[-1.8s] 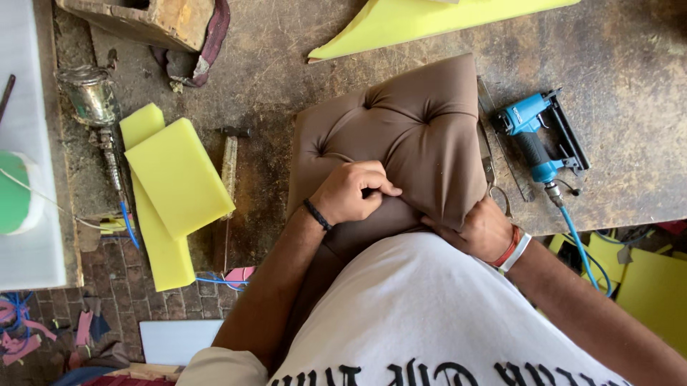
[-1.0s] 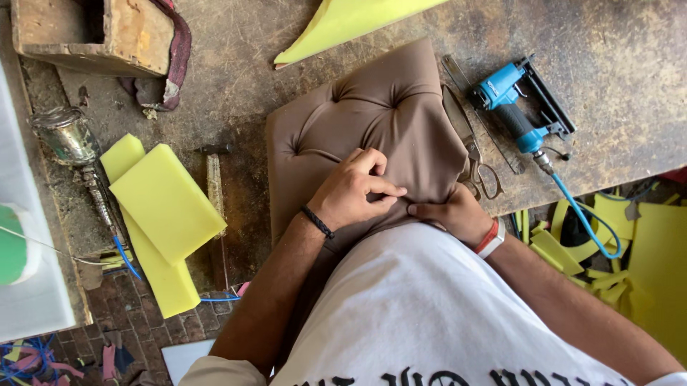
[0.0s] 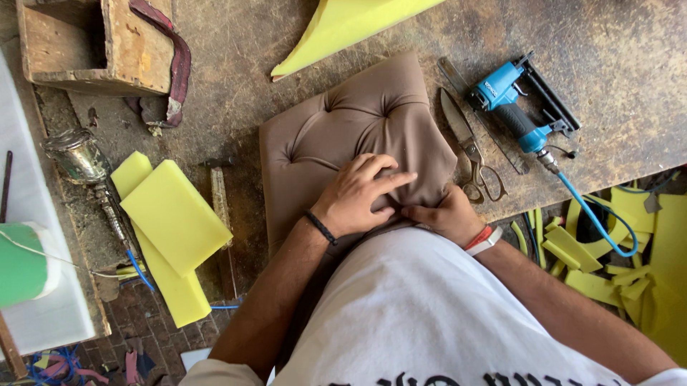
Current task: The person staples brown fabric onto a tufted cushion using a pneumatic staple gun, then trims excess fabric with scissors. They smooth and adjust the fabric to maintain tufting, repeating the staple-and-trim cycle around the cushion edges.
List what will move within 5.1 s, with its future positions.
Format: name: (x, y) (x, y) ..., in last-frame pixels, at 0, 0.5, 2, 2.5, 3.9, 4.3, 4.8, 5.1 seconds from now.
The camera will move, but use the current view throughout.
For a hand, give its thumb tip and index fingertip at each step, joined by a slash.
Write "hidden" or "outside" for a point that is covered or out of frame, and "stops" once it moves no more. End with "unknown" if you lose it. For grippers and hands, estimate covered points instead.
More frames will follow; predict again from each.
brown tufted cushion with plywood back: (349, 159) (349, 157) (353, 158) (352, 160) (331, 126) (333, 111) (353, 132) (354, 137)
blue pneumatic staple gun: (522, 105) (522, 105) (522, 105) (522, 105) (522, 105) (522, 105) (518, 92) (514, 69)
left hand: (391, 207)/(405, 181) (404, 202)/(395, 200) (396, 200)/(403, 190) (397, 201)/(388, 208) (301, 96)/(323, 88) (322, 91)/(304, 59) (345, 106)/(311, 88) (358, 112)/(322, 76)
right hand: (406, 213)/(406, 204) (404, 210)/(400, 207) (409, 209)/(409, 205) (415, 190)/(401, 209) (335, 98)/(326, 86) (339, 104)/(324, 94) (491, 123)/(528, 85) (497, 103)/(507, 87)

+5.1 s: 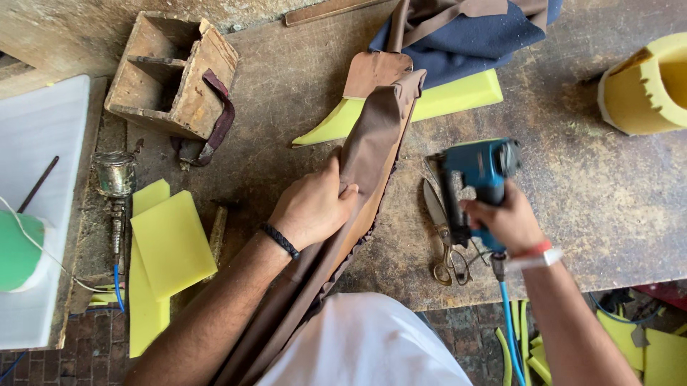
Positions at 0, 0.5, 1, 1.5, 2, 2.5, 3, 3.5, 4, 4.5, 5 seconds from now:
brown tufted cushion with plywood back: (346, 209) (341, 211) (338, 202) (347, 183) (334, 184) (337, 181) (324, 189) (339, 198) (343, 203) (340, 210) (329, 202)
blue pneumatic staple gun: (480, 184) (407, 194) (442, 180) (476, 192) (476, 192) (476, 192) (476, 192) (473, 193) (461, 162) (422, 166) (383, 209)
left hand: (351, 190)/(331, 160) (347, 193)/(323, 156) (347, 207)/(326, 132) (345, 187)/(347, 111) (325, 126)/(338, 97) (351, 111)/(361, 87) (349, 125)/(345, 103) (359, 146)/(354, 104) (370, 148)/(363, 102) (351, 157)/(358, 105) (350, 133)/(347, 89)
right hand: (468, 208)/(478, 197) (416, 232)/(410, 200) (438, 209)/(449, 195) (411, 130)/(375, 154) (374, 130)/(366, 144) (374, 108)/(358, 111) (361, 139)/(348, 152) (458, 220)/(490, 194) (445, 187)/(452, 151) (411, 191)/(414, 162) (381, 234)/(397, 211)

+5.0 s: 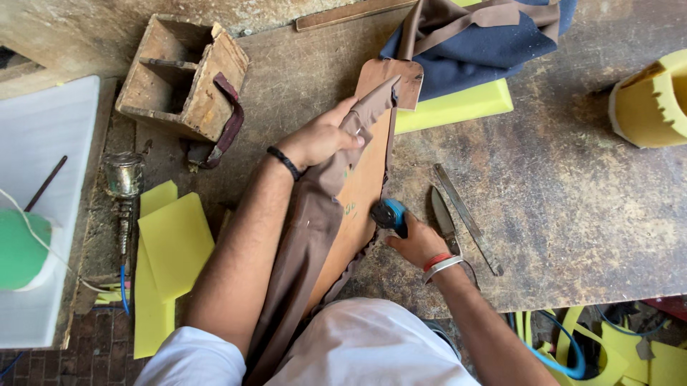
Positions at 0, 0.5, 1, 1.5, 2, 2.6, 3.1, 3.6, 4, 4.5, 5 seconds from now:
brown tufted cushion with plywood back: (338, 209) (334, 213) (325, 211) (326, 215) (329, 219) (330, 217) (335, 220) (328, 225) (327, 225) (339, 230) (341, 226)
blue pneumatic staple gun: (392, 217) (397, 217) (406, 216) (406, 216) (406, 216) (412, 209) (398, 182) (386, 186) (384, 200) (389, 213) (400, 214)
left hand: (362, 141)/(359, 97) (355, 129)/(353, 88) (321, 141)/(346, 144) (334, 155)/(331, 121) (339, 147)/(326, 133) (338, 152)/(321, 141) (334, 160)/(324, 144) (352, 200)/(331, 123) (321, 206)/(313, 152) (341, 201)/(325, 141) (339, 212)/(321, 159)
right hand: (388, 241)/(405, 219) (375, 184)/(361, 184) (348, 172)/(346, 186) (348, 160)/(355, 143) (344, 161)/(340, 170) (404, 233)/(426, 210) (400, 214)/(391, 182) (390, 221)/(377, 191) (386, 235)/(378, 197) (399, 252)/(385, 218) (403, 248)/(400, 207)

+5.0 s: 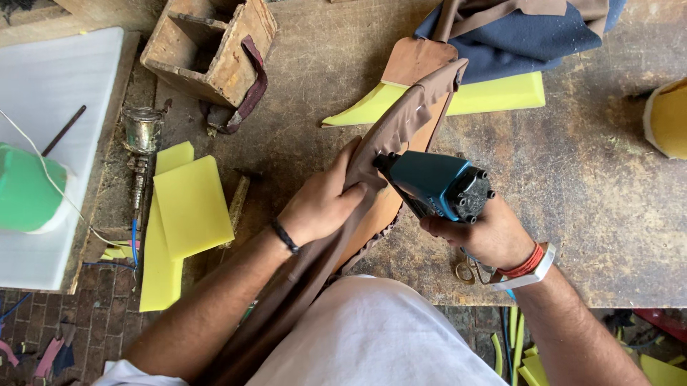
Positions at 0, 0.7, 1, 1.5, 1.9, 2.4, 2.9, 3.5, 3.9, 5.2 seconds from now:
brown tufted cushion with plywood back: (365, 198) (370, 199) (370, 199) (349, 176) (353, 185) (356, 177) (356, 186) (355, 185) (352, 184) (326, 189)
blue pneumatic staple gun: (435, 188) (430, 204) (430, 208) (508, 191) (505, 217) (505, 217) (505, 208) (438, 194) (416, 219) (506, 190)
left hand: (365, 184)/(353, 128) (366, 198)/(350, 129) (367, 211)/(353, 139) (337, 167)/(329, 121) (382, 139)/(371, 103) (356, 201)/(331, 141) (359, 206)/(336, 144) (356, 203)/(335, 141) (361, 241)/(334, 154) (289, 193)/(302, 165)
right hand: (428, 225)/(428, 185) (426, 245)/(429, 225) (427, 245)/(428, 222) (489, 208)/(514, 189) (372, 169)/(349, 186) (359, 189)/(349, 198) (477, 223)/(515, 200) (416, 216)/(422, 180) (401, 243)/(401, 210) (493, 204)/(509, 189)

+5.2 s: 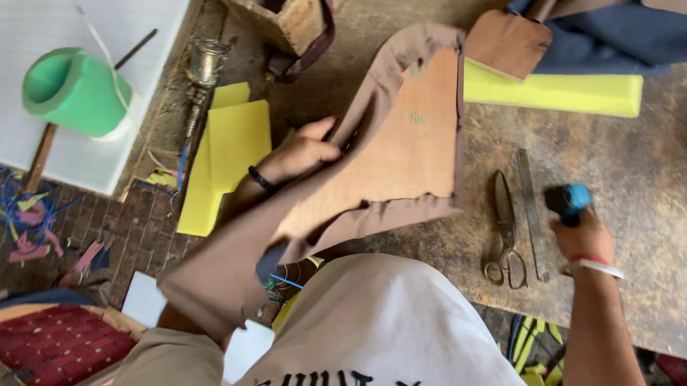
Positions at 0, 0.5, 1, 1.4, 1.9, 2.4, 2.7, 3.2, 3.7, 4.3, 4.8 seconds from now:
brown tufted cushion with plywood back: (370, 161) (384, 162) (403, 153) (412, 160) (423, 177) (418, 161) (402, 152) (391, 147) (389, 150) (394, 161) (400, 173)
blue pneumatic staple gun: (569, 204) (563, 242) stops
large brass-handled scissors: (506, 234) (506, 227) (508, 216) (529, 221) (497, 293) (375, 251) (353, 236) (333, 223) (330, 228) (355, 280) (317, 307)
left hand: (338, 154)/(356, 128) (339, 175)/(342, 153) (314, 260)/(295, 233) (263, 258)/(264, 245) (318, 272)/(315, 246) (316, 266)/(316, 258) (311, 260)/(310, 257) (302, 249)/(302, 248) (300, 251)/(300, 248) (290, 270)/(289, 269) (292, 257)/(273, 248)
right hand: (547, 216)/(570, 204) (503, 248)/(519, 231) (490, 251)/(497, 236) (510, 253)/(536, 240) (474, 299)/(474, 316) (406, 271)/(413, 242) (379, 237)/(375, 216) (353, 219)/(350, 200) (349, 230)/(353, 210) (378, 299)/(390, 299) (331, 321)/(339, 346)

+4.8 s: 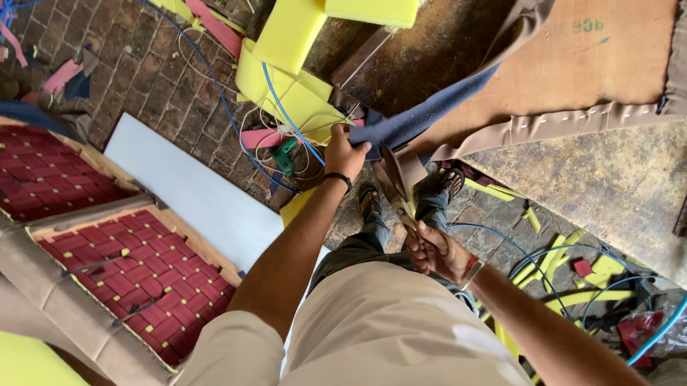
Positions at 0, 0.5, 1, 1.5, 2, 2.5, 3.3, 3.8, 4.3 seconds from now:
brown tufted cushion with plywood back: (569, 70) (566, 71) (565, 68) (563, 62) (564, 42) (554, 23) (538, 24) (534, 27) (547, 33)
large brass-handled scissors: (401, 204) (384, 191) (373, 174) (383, 158) (469, 133) (487, 139) (438, 130) (429, 133) (444, 165)
left hand: (373, 140)/(352, 123) (369, 141)/(353, 129) (366, 144)/(352, 130) (366, 142)/(354, 126) (397, 161)/(377, 141) (386, 148)/(377, 140) (386, 165)/(387, 162) (383, 168)/(382, 164) (352, 159)/(335, 158)
right hand: (424, 221)/(418, 249) (380, 211)/(387, 231) (352, 190)/(349, 207) (373, 176)/(368, 196) (489, 173)/(491, 174) (524, 148)/(523, 130) (474, 137)/(497, 126) (458, 143)/(462, 142) (495, 176)/(500, 179)

